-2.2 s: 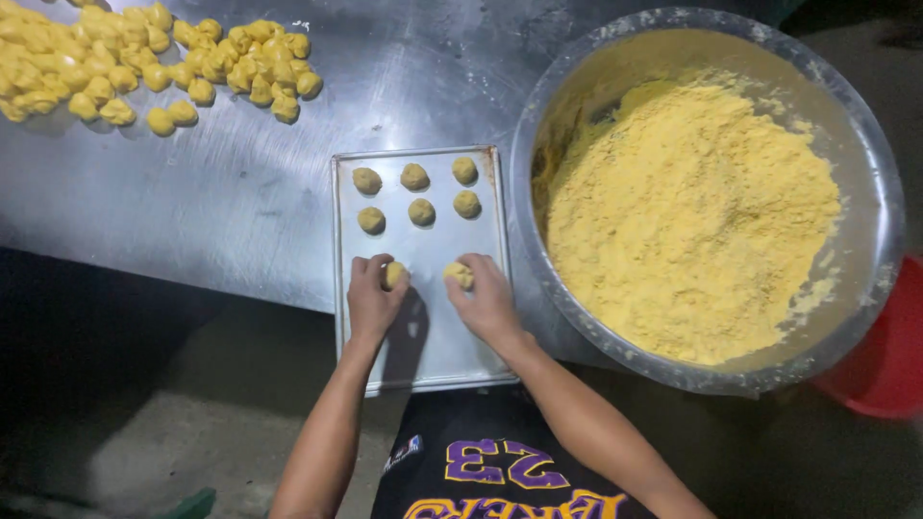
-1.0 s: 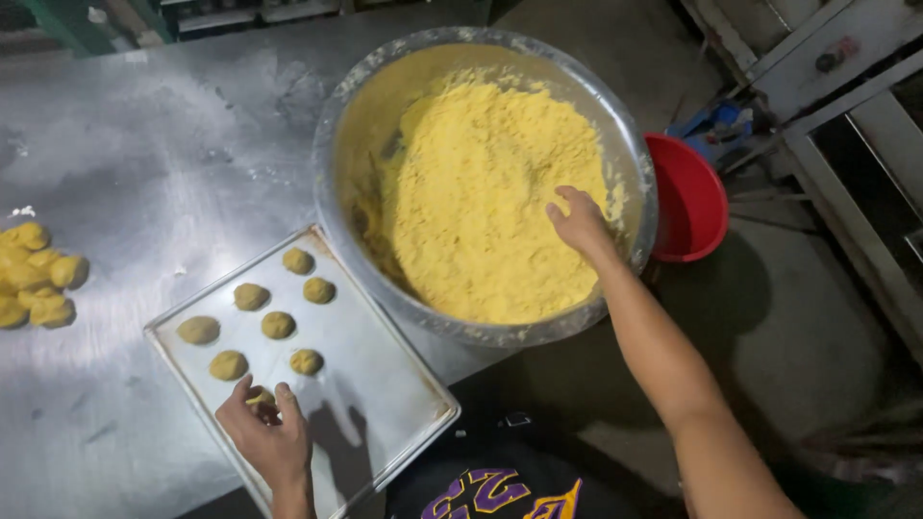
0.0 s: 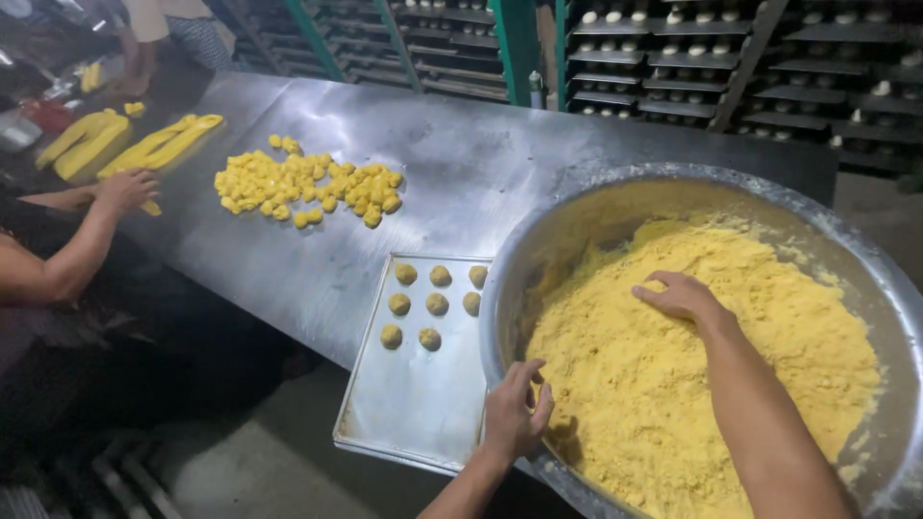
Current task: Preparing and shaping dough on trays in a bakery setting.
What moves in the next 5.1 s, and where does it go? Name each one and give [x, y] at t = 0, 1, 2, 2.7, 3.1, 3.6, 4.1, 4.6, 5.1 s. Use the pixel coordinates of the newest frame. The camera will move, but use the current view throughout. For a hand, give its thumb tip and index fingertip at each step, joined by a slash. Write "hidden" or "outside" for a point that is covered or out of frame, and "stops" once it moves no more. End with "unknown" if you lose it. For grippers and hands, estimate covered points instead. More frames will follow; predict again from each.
crumb-coated yellow dough ball: hidden hidden [604, 379] [649, 393] [650, 388] [660, 382] [666, 401] [478, 391] [389, 373]
crumb-coated yellow dough ball: hidden hidden [698, 412] [702, 413] [688, 407] [694, 403] [765, 432] [538, 402] [476, 343]
left hand: [547, 389]/[542, 365] [654, 439]/[665, 400] [601, 372]/[614, 379] [658, 407]/[659, 397] [659, 399]/[668, 376] [670, 399]/[676, 379] [673, 430]/[670, 384] [467, 402]/[464, 373] [380, 367]/[372, 354]
right hand: [635, 293]/[654, 278] [728, 477]/[733, 437] [681, 414]/[690, 397] [694, 417]/[716, 408] [676, 436]/[701, 398] [697, 425]/[717, 402] [733, 430]/[756, 407] [514, 397]/[531, 378] [453, 339]/[464, 324]

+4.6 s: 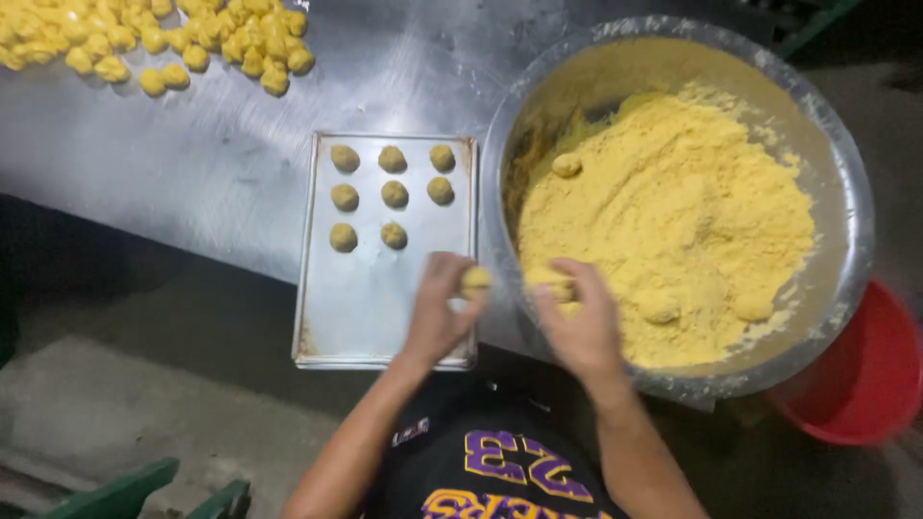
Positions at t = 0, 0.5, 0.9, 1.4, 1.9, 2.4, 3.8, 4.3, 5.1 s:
crumb-coated yellow dough ball: [475, 281] [338, 275] [336, 277] stops
crumb-coated yellow dough ball: [548, 284] [438, 230] [438, 231] [441, 235] stops
crumb-coated yellow dough ball: [659, 308] [659, 308] [659, 308] [659, 308] [659, 308] [659, 308] [673, 283] [681, 283] [688, 295]
crumb-coated yellow dough ball: [567, 166] [567, 166] [567, 166] [567, 166] [576, 159] [658, 221] [694, 285] [701, 289] [708, 294]
left hand: [484, 296]/[478, 264] [336, 270]/[320, 255] [330, 235]/[302, 212] [341, 201]/[335, 185] [292, 266]/[285, 267] [530, 293]/[543, 256] [696, 290]/[689, 272] [699, 285]/[690, 279] [708, 303]/[698, 281]
right hand: [545, 283]/[559, 260] [419, 227]/[431, 209] [421, 209]/[440, 181] [417, 195]/[432, 167] [585, 161]/[585, 129] [656, 232]/[663, 205] [714, 306]/[728, 280] [720, 309]/[726, 290] [723, 310]/[728, 288]

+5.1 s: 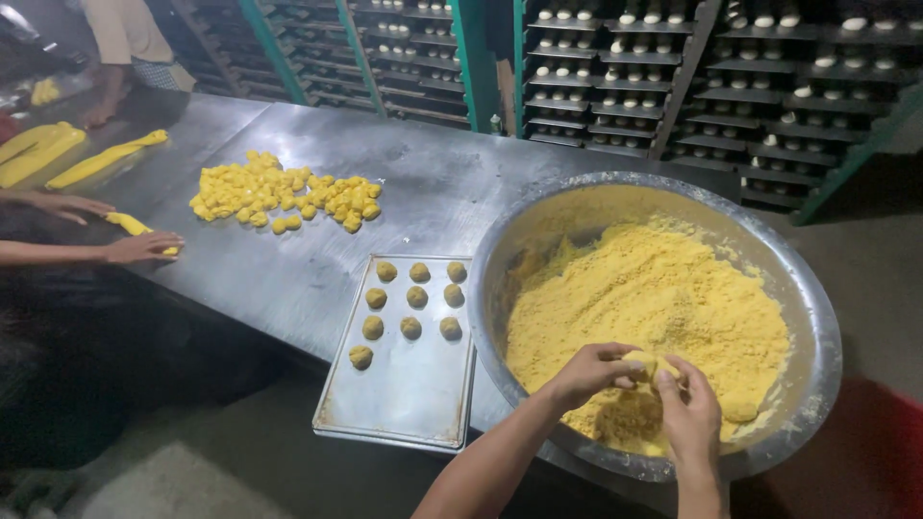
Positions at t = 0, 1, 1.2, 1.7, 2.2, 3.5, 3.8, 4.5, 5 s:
crumb-coated yellow dough ball: [636, 365] [648, 361] [656, 360] [646, 357] [401, 362] hidden [390, 373] stops
crumb-coated yellow dough ball: [665, 371] [677, 370] [694, 369] [712, 369] [461, 363] hidden [429, 374] stops
left hand: [641, 364]/[642, 352] [652, 363]/[655, 344] [658, 365]/[662, 346] [656, 378]/[648, 339] [413, 362]/[402, 347] [405, 327]/[393, 309] [393, 312]/[389, 295] [669, 309]/[669, 283] [665, 313]/[666, 305]
right hand: [662, 374]/[669, 357] [674, 380]/[692, 356] [686, 374]/[705, 357] [704, 373]/[719, 359] [458, 362]/[468, 344] [422, 323]/[442, 301] [688, 383]/[723, 370] [664, 421]/[675, 412] [644, 437]/[658, 405]

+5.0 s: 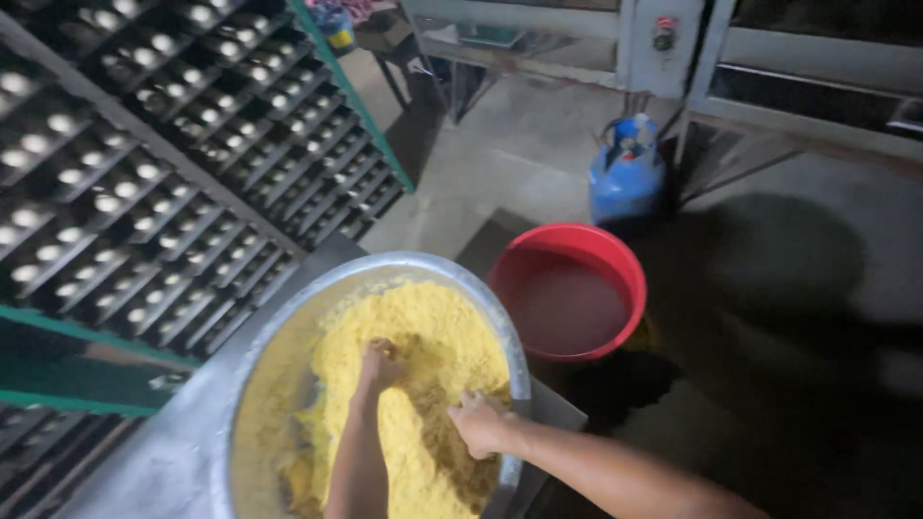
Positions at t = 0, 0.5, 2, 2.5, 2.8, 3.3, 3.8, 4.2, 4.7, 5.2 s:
crumb-coated yellow dough ball: hidden hidden [385, 462] [398, 457] [390, 463] [396, 470] [398, 461] [400, 463] [401, 458] [385, 514]
crumb-coated yellow dough ball: hidden hidden [426, 435] [428, 440] [433, 439] [433, 448] [452, 409] [431, 434] [421, 432] [443, 364]
left hand: [398, 354]/[392, 348] [419, 467]/[416, 443] [392, 469]/[373, 450] [414, 485]/[380, 447] [408, 478]/[381, 448] [410, 486]/[381, 463] [403, 479]/[386, 445] [402, 467]/[395, 444] [405, 467]/[395, 439] outside/[368, 512]
right hand: [477, 447]/[458, 417] [463, 459]/[452, 439] [421, 466]/[409, 421] [420, 468]/[414, 431] [441, 436]/[422, 426] [428, 465]/[416, 429] [435, 439]/[432, 408] [429, 430]/[422, 418] [421, 454]/[407, 418] [426, 407]/[422, 381]

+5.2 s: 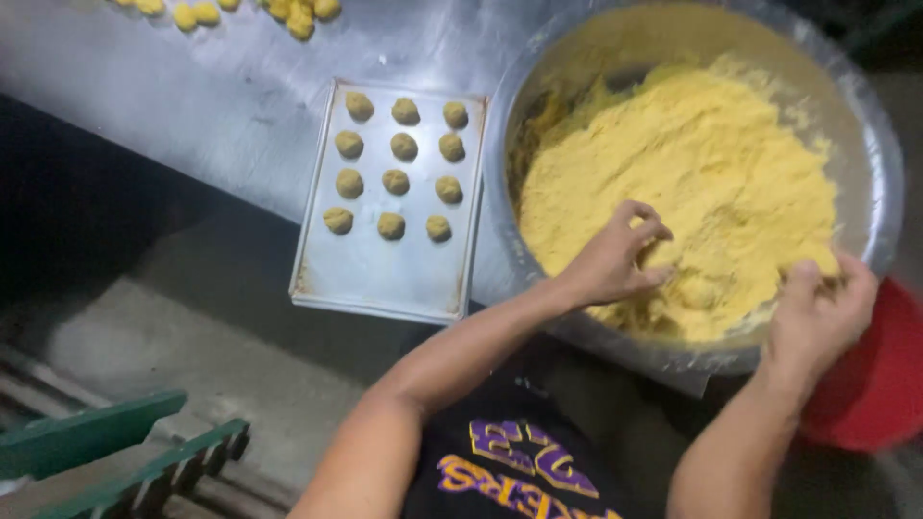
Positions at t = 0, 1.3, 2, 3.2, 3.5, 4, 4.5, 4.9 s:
crumb-coated yellow dough ball: [438, 228] [421, 226] [438, 247] stops
crumb-coated yellow dough ball: [658, 255] [330, 278] stops
crumb-coated yellow dough ball: [815, 261] [377, 285] stops
crumb-coated yellow dough ball: hidden hidden hidden hidden [760, 269] [827, 299] [771, 282] [745, 285]
crumb-coated yellow dough ball: hidden [653, 278] [653, 278] hidden hidden [718, 236] [726, 247] [720, 263]
left hand: [657, 272]/[656, 237] [330, 229]/[320, 200] [348, 190]/[334, 173] [676, 306]/[708, 274] [690, 324]/[709, 294] [735, 261]/[728, 240] [735, 256]/[744, 233] [719, 286]/[739, 244]
right hand: [779, 263]/[807, 249] [407, 236]/[421, 205] [425, 247]/[449, 223] [699, 298]/[720, 277] [746, 282]/[762, 266] [820, 310]/[851, 284] [759, 293]/[799, 253] [737, 288]/[757, 268]

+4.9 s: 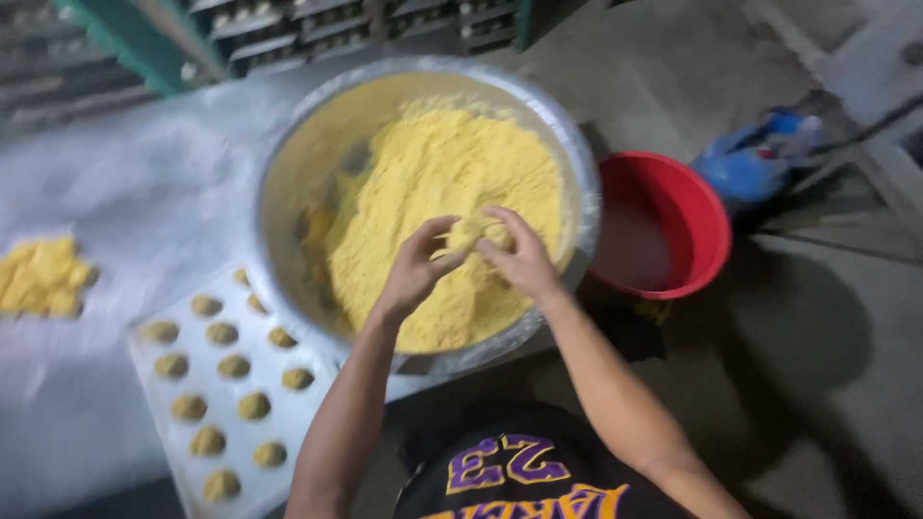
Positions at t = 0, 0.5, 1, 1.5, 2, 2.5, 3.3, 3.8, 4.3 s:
crumb-coated yellow dough ball: [495, 235] [501, 252] [540, 244] [534, 236] [406, 303] [314, 414] stops
crumb-coated yellow dough ball: [464, 235] [452, 267] hidden hidden hidden [410, 301] stops
left hand: [470, 252]/[462, 215] [470, 274]/[450, 248] [445, 307]/[428, 271] [427, 313]/[422, 258] [150, 463]/[125, 440] outside outside stops
right hand: [483, 243]/[489, 220] [491, 266]/[496, 244] [504, 248]/[513, 214] [512, 230]/[523, 218] [396, 311]/[399, 293] [299, 427]/[303, 401] [275, 392]/[273, 366] [264, 353]/[261, 328] [252, 319]/[245, 298]

